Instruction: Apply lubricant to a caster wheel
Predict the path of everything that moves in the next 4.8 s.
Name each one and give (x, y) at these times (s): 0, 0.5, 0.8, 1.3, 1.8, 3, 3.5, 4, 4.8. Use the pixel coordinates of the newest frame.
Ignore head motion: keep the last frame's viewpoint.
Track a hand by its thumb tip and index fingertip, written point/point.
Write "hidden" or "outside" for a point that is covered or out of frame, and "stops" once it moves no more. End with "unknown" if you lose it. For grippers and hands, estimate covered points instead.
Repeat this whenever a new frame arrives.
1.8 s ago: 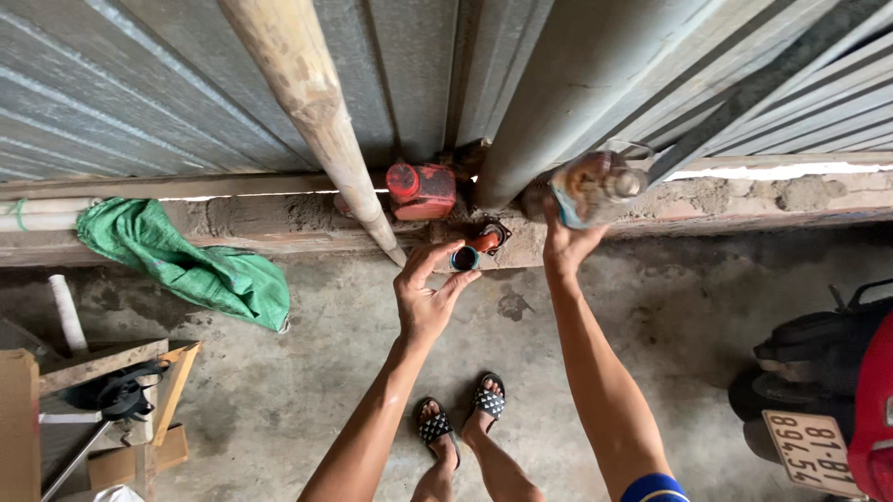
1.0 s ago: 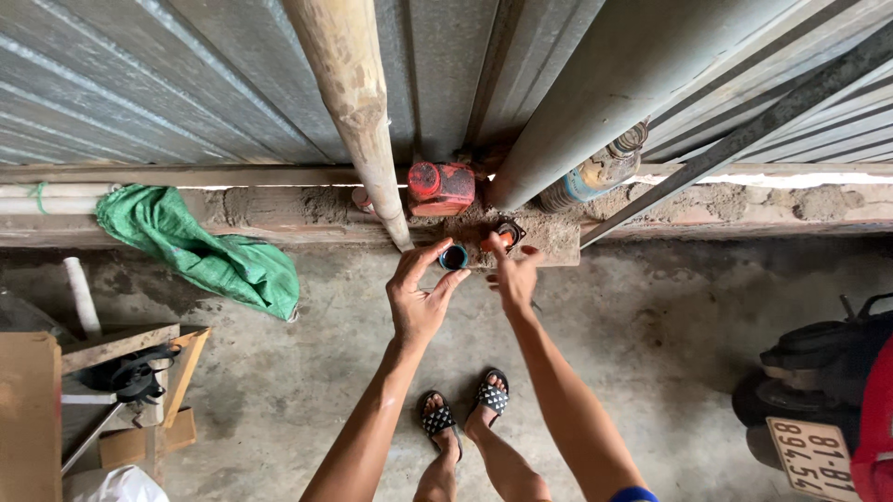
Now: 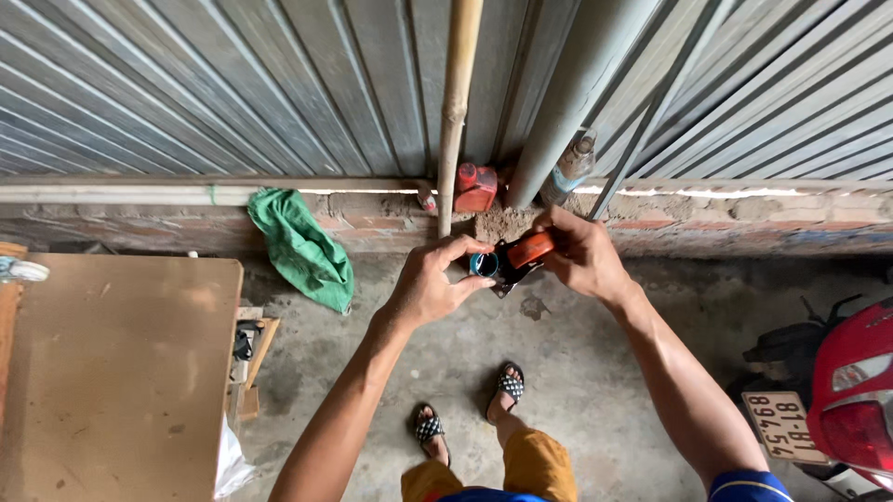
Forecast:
orange caster wheel with black plate: (520, 259) (434, 301) (394, 319) (372, 312) (375, 311) (291, 200) (235, 201) (293, 214) (566, 184)
small blue bottle cap: (483, 264) (382, 330) (333, 354) (289, 390) (291, 377) (203, 253) (126, 238) (162, 239) (441, 271)
left hand: (493, 284)/(489, 252) (394, 350)/(392, 317) (351, 379)/(348, 341) (308, 412)/(314, 371) (311, 400)/(316, 356) (233, 288)/(209, 237) (161, 272)/(140, 206) (183, 261)/(173, 214) (437, 270)/(439, 266)
right hand: (540, 256)/(533, 240) (455, 300)/(436, 279) (414, 322)/(390, 301) (401, 321)/(374, 301) (401, 325)/(369, 305) (294, 228)/(246, 194) (243, 227)/(186, 202) (310, 231)/(267, 208) (615, 199)/(595, 151)

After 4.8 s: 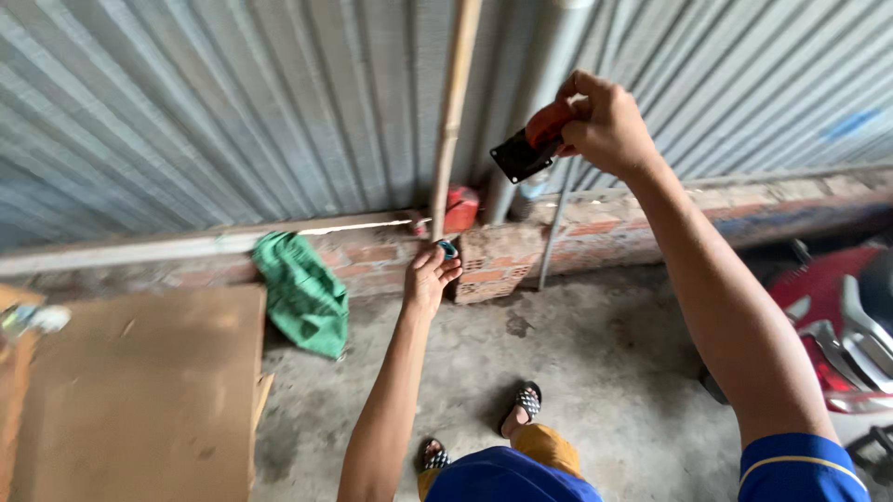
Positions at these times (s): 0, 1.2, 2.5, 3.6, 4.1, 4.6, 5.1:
orange caster wheel with black plate: (536, 141) (652, 149) (647, 136) (167, 422) outside outside outside
left hand: (444, 248)/(444, 247) (525, 178)/(521, 173) (535, 174)/(530, 157) (117, 473)/(145, 434) outside outside outside
right hand: (568, 134)/(550, 108) (676, 151)/(672, 132) (673, 136)/(666, 116) (206, 440)/(177, 402) outside outside outside

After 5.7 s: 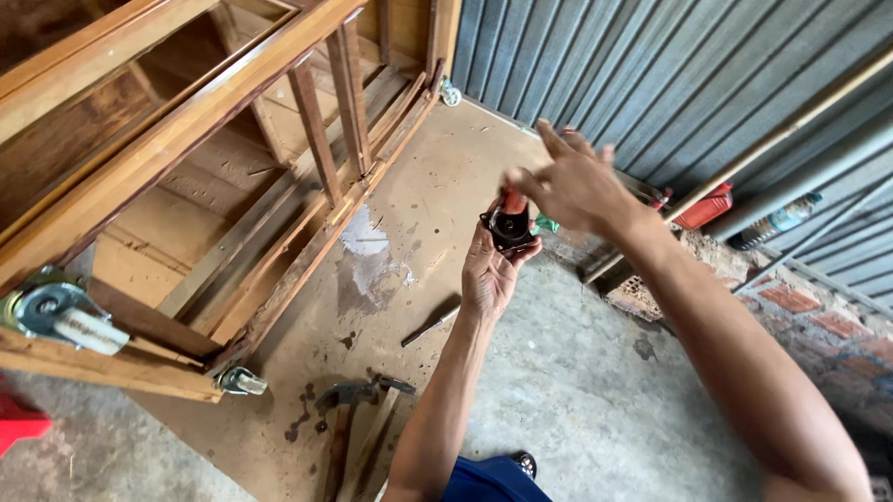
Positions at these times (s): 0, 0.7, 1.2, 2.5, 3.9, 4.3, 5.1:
orange caster wheel with black plate: (511, 220) (499, 222) (510, 234) (480, 223) (482, 226) (482, 221) (457, 211)
left hand: (485, 230)/(496, 203) (477, 224)/(489, 204) (482, 229)/(494, 211) (453, 224)/(460, 205) (453, 227)/(460, 205) (449, 221)/(456, 197) (432, 213)/(437, 189)
right hand: (504, 177)/(526, 198) (484, 160)/(476, 205) (488, 179)/(496, 222) (458, 173)/(470, 204) (454, 167)/(467, 217) (456, 157)/(476, 206) (454, 186)/(467, 193)

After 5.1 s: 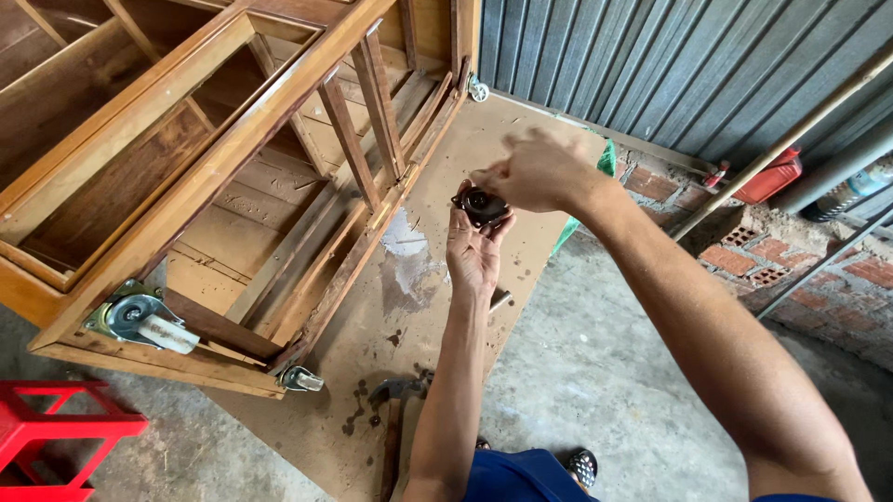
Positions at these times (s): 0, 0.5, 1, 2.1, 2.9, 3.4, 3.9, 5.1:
orange caster wheel with black plate: (483, 205) (484, 214) (474, 204) (495, 202) (473, 193) (482, 183) (490, 183) (504, 196)
left hand: (459, 210)/(463, 185) (464, 222)/(470, 204) (449, 223)/(450, 198) (481, 208)/(504, 199) (450, 193)/(464, 182) (454, 191)/(468, 177) (456, 188)/(472, 175) (467, 188)/(482, 176)
right hand: (475, 179)/(490, 186) (461, 161)/(463, 193) (462, 162)/(475, 188) (488, 201)/(474, 182) (443, 161)/(474, 195) (460, 164)/(495, 171) (484, 166)/(513, 156) (501, 141)/(525, 189)

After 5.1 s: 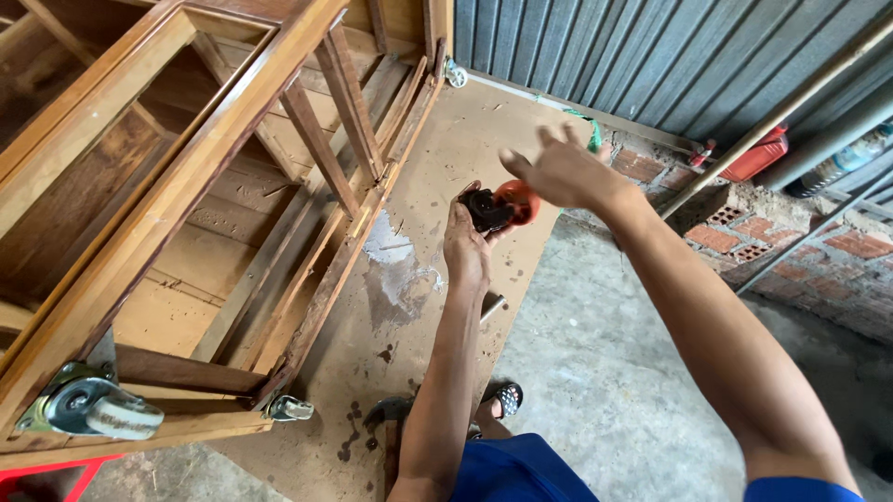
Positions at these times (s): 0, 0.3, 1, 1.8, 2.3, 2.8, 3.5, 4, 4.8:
orange caster wheel with black plate: (500, 206) (494, 203) (493, 211) (515, 221) (536, 227) (535, 239) (533, 235) (532, 236) (524, 229)
left hand: (458, 200)/(475, 184) (464, 203)/(480, 189) (457, 203)/(474, 186) (470, 218)/(485, 194) (500, 233)/(518, 211) (495, 235)/(509, 217) (493, 242)/(501, 216) (493, 248)/(500, 224) (479, 235)/(491, 208)
right hand: (498, 155)/(525, 202) (471, 180)/(479, 174) (498, 184)/(522, 225) (527, 243)/(525, 195) (567, 227)/(561, 183) (567, 258)/(541, 205) (558, 243)/(544, 238) (553, 237)/(562, 218) (529, 244)/(546, 187)

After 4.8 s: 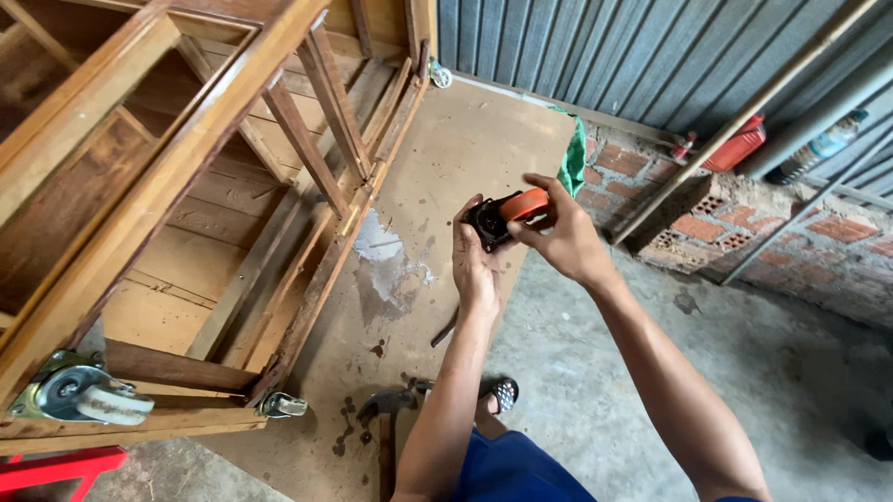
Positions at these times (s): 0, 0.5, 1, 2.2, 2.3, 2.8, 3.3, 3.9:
orange caster wheel with black plate: (505, 215) (532, 230) (533, 231) (529, 237) (535, 239) (557, 252) (554, 248) (546, 210)
left hand: (462, 222)/(473, 197) (495, 218)/(504, 208) (497, 217)/(507, 206) (501, 214)/(520, 229) (522, 235)/(528, 225) (548, 244)/(542, 246) (550, 227)/(548, 249) (520, 224)/(529, 222)
right hand: (510, 229)/(525, 174) (525, 240)/(531, 205) (524, 240)/(529, 204) (531, 259)/(530, 217) (535, 258)/(532, 218) (532, 273)/(544, 238) (542, 267)/(554, 244) (574, 155)/(549, 170)

